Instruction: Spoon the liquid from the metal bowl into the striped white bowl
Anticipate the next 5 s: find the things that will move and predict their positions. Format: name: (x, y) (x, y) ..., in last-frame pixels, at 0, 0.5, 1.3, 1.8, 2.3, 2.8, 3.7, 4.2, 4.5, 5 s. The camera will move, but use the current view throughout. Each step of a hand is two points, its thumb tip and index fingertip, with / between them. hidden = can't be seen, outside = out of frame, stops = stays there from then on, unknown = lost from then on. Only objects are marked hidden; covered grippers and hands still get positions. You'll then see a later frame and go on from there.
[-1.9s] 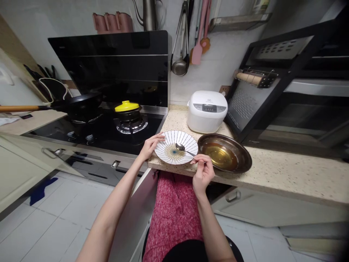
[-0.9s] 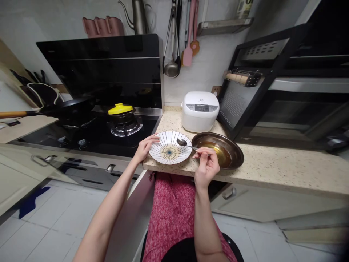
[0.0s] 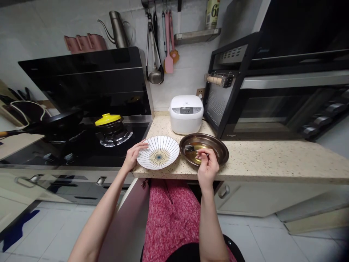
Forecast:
metal spoon: (194, 151) (191, 150) (171, 155) (168, 158) (166, 158) (178, 151) (189, 150) (172, 155) (170, 156) (168, 158)
right hand: (204, 153)/(197, 153) (206, 155)/(200, 155) (178, 158)/(174, 161) (178, 157)/(174, 162) (183, 156)/(178, 160) (197, 156)/(192, 159) (192, 160)/(187, 161) (179, 161)/(175, 162) stops

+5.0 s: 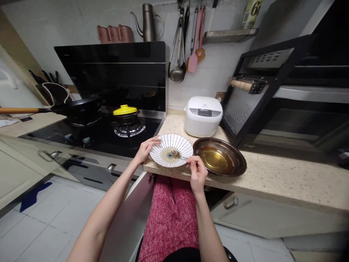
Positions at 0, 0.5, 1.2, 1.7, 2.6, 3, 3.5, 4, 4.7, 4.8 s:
metal spoon: (182, 157) (178, 160) (186, 156) (196, 154) (207, 156) (204, 154) (187, 156) (183, 157) stops
right hand: (193, 160)/(187, 164) (195, 159)/(189, 164) (205, 161)/(199, 164) (217, 164)/(210, 166) (212, 164)/(206, 163) (217, 167)/(210, 166) (195, 162)/(189, 163) (194, 160)/(188, 163) (199, 159)/(194, 163) (200, 160)/(195, 163)

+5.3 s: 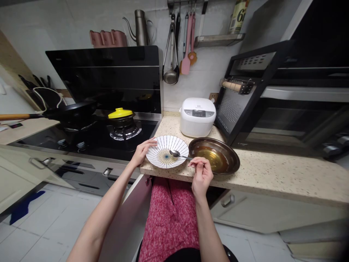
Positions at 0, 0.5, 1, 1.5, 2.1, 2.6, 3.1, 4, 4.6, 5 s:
metal spoon: (182, 156) (194, 154) (208, 154) (199, 153) (182, 156) (182, 157) (177, 159) (180, 157) (192, 154) (199, 153)
right hand: (200, 161)/(194, 163) (215, 164)/(208, 166) (214, 166)/(207, 165) (209, 167)/(201, 166) (189, 161)/(183, 163) (191, 161)/(185, 164) (189, 160)/(184, 164) (197, 160)/(191, 163) (210, 163)/(204, 165) (218, 163)/(212, 164)

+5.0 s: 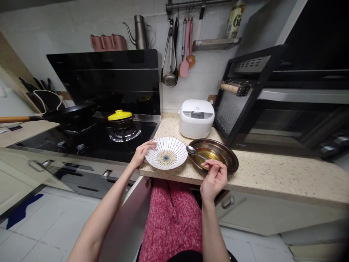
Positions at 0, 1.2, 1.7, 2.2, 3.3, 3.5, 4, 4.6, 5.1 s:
metal spoon: (197, 154) (195, 156) (180, 160) (179, 160) (181, 158) (186, 156) (199, 155) (199, 156) (181, 158)
right hand: (217, 164)/(210, 165) (205, 168)/(200, 168) (188, 164)/(183, 164) (186, 163)/(181, 165) (197, 163)/(191, 167) (202, 164)/(195, 167) (208, 165)/(203, 166) (201, 167)/(195, 166) (189, 165)/(183, 166)

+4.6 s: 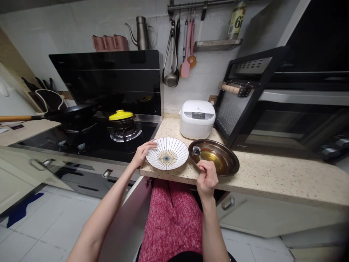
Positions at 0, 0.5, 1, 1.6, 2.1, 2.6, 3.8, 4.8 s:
metal spoon: (200, 156) (182, 158) (178, 161) (175, 162) (188, 158) (196, 156) (200, 157) (176, 161)
right hand: (202, 167)/(196, 167) (190, 165)/(184, 166) (187, 163)/(182, 167) (191, 162)/(186, 166) (203, 164)/(196, 166) (212, 166)/(206, 167) (209, 169)/(203, 167) (188, 164)/(182, 166)

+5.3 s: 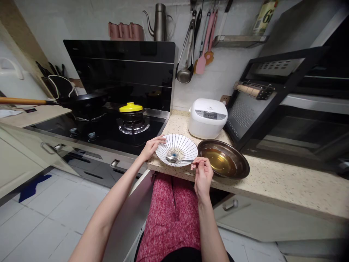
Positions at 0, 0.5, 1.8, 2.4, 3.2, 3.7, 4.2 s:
metal spoon: (181, 161) (187, 157) (211, 157) (193, 156) (185, 158) (182, 160) (187, 158)
right hand: (202, 160)/(197, 164) (210, 159)/(204, 162) (212, 167)/(205, 167) (209, 164)/(201, 164) (199, 160)/(193, 162) (202, 159)/(195, 163) (208, 161)/(201, 163)

